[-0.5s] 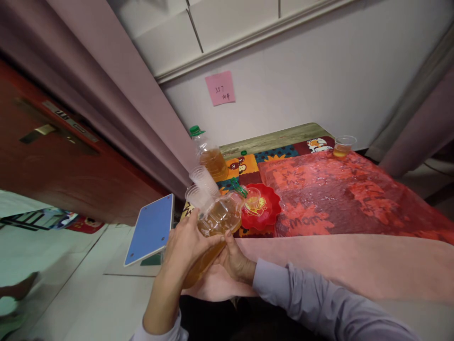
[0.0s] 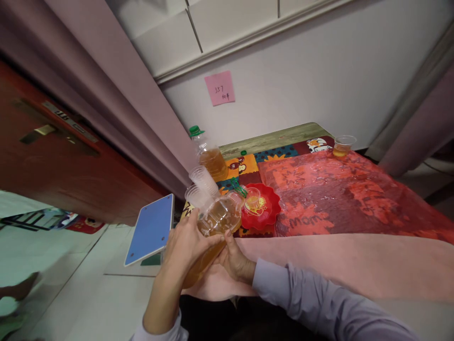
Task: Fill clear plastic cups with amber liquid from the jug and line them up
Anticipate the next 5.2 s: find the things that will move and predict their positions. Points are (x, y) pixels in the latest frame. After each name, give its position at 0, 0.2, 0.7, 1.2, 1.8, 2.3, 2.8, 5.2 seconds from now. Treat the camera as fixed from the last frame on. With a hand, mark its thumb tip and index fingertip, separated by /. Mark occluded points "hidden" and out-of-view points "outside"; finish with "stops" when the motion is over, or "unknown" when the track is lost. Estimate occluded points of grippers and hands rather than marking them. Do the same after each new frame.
open plastic jug with green handle: (215, 229) (215, 229) (215, 229) (215, 228) (200, 228) (175, 242) (181, 240) hidden
clear plastic cup: (253, 199) (253, 199) (253, 199) (253, 199) (253, 199) (253, 199) (253, 201) (323, 147)
left hand: (220, 232)/(202, 214) (219, 232)/(202, 214) (221, 233)/(201, 212) (219, 233)/(201, 210) (207, 247)/(178, 227) (188, 258)/(174, 248) (190, 260)/(180, 246) unknown
right hand: (230, 229)/(206, 230) (229, 229)/(206, 230) (229, 228)/(205, 230) (228, 230)/(206, 229) (217, 248)/(210, 222) (204, 253)/(206, 234) (246, 202)/(251, 181) (316, 146)/(326, 142)

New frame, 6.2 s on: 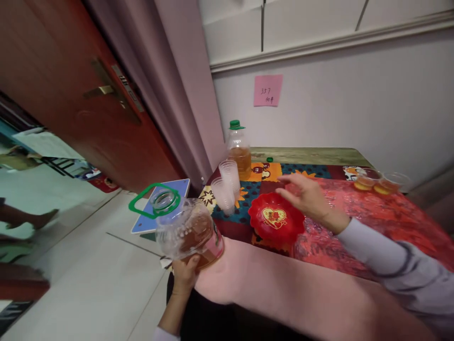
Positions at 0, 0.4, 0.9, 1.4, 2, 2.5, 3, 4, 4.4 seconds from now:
clear plastic cup: hidden hidden (220, 191) (223, 190) (232, 171) (277, 210) stops
left hand: (197, 252)/(196, 245) (200, 254)/(197, 238) (200, 255)/(194, 235) (199, 257)/(194, 236) (200, 254)/(194, 233) (201, 251)/(196, 234) (199, 249)/(196, 238) (199, 250)/(196, 238) (201, 247)/(190, 229)
right hand: (278, 188)/(276, 181) (228, 202)/(225, 191) (225, 194)/(224, 193) (229, 192)/(228, 195) (243, 176)/(240, 175) (284, 213)/(281, 214) (280, 217)/(283, 198) (276, 216)/(290, 194) (211, 256)/(219, 221)

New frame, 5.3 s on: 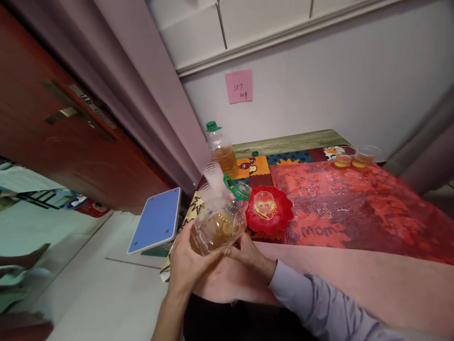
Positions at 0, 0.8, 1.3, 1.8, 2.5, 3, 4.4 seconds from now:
left hand: (223, 246)/(197, 220) (221, 245)/(201, 217) (222, 240)/(204, 212) (222, 238)/(206, 211) (225, 235)/(208, 208) (226, 235)/(207, 209) (227, 232)/(210, 207)
right hand: (220, 254)/(218, 230) (223, 251)/(216, 231) (225, 247)/(217, 231) (226, 243)/(220, 228) (230, 241)/(220, 230) (231, 240)/(219, 230) (232, 236)/(220, 229)

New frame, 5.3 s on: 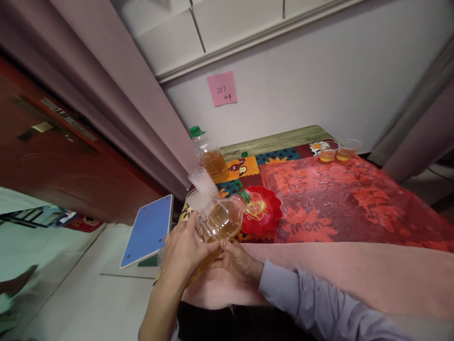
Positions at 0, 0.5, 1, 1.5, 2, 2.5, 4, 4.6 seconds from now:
open plastic jug with green handle: (214, 230) (214, 230) (214, 230) (214, 230) (214, 229) (214, 229) (185, 239) (175, 248)
left hand: (218, 237)/(199, 214) (215, 238)/(199, 215) (215, 238)/(199, 214) (217, 238)/(199, 214) (217, 238)/(198, 212) (216, 238)/(198, 213) (192, 249)/(170, 237) (187, 264)/(174, 250)
right hand: (220, 242)/(210, 236) (221, 242)/(209, 236) (220, 243)/(208, 237) (220, 242)/(209, 237) (221, 242)/(209, 237) (221, 242)/(210, 236) (215, 252)/(208, 232) (211, 256)/(212, 251)

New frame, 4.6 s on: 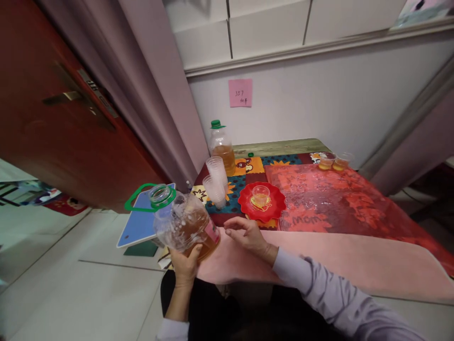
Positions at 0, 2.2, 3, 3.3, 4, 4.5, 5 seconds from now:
clear plastic cup: (260, 197) (311, 159) stops
clear plastic cup: hidden hidden hidden hidden (212, 186) (237, 168) (260, 196)
right hand: (225, 230)/(224, 227) (305, 159)/(314, 156) (286, 148)/(290, 145) (234, 186)/(230, 183) (216, 189)/(215, 191) (243, 173)/(241, 176) (265, 198)/(263, 200)

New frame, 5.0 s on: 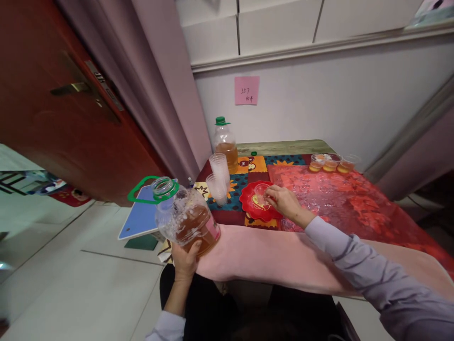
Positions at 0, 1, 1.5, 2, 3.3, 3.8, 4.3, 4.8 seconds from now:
open plastic jug with green handle: (188, 219) (191, 217) (221, 202) (222, 209) (228, 208) (228, 206) stops
left hand: (199, 237)/(191, 229) (203, 229)/(179, 215) (228, 220)/(204, 201) (221, 224)/(205, 203) (225, 219)/(213, 198) (227, 216)/(214, 197) stops
right hand: (266, 197)/(264, 199) (211, 235)/(213, 207) (224, 227)/(222, 210) (225, 225)/(218, 215) (232, 218)/(222, 212) stops

